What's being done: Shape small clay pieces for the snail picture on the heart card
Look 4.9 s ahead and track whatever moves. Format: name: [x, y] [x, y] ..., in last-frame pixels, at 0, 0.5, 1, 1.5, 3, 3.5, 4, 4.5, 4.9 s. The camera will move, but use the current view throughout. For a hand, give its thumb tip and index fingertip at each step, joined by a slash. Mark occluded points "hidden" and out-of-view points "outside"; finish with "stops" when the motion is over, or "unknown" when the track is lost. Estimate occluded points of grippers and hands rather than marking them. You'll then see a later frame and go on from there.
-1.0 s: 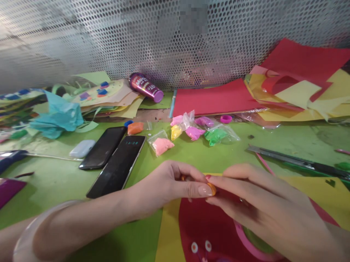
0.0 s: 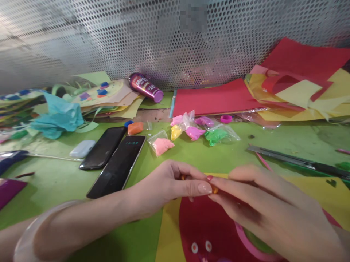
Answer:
left hand: [215, 188]/[211, 187] [215, 186]/[210, 188] [214, 183]/[211, 188] [213, 183]/[211, 191] [218, 182]/[211, 189] [220, 185]/[211, 191] [214, 180]/[208, 189] [213, 179]/[208, 188] [217, 181]/[211, 188]
right hand: [228, 190]/[209, 191] [223, 187]/[209, 185] [219, 184]/[213, 187] [220, 186]/[214, 192] [219, 189]/[211, 185] [218, 187]/[213, 188] [219, 186]/[212, 183] [219, 185]/[215, 185] [219, 185]/[215, 185]

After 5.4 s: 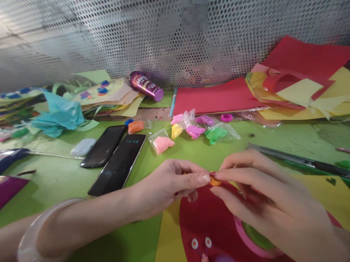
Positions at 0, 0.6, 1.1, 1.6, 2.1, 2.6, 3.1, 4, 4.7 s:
small orange clay piece: [215, 181] [216, 178] [213, 180] [213, 186] [212, 187] [213, 191] [213, 190] [211, 192] [210, 201]
left hand: [216, 177]/[211, 186] [215, 176]/[211, 186] [213, 173]/[206, 185] [214, 181]/[204, 188] [216, 189]/[209, 186] [219, 193]/[210, 189] [219, 192]/[210, 187] [218, 198]/[210, 190] [213, 214]/[211, 197]
right hand: [221, 182]/[217, 183] [219, 179]/[216, 180] [222, 185]/[214, 183] [217, 189]/[208, 180] [216, 190]/[211, 184] [218, 194]/[209, 190] [217, 194]/[205, 189] [218, 195]/[207, 193] [218, 205]/[203, 201]

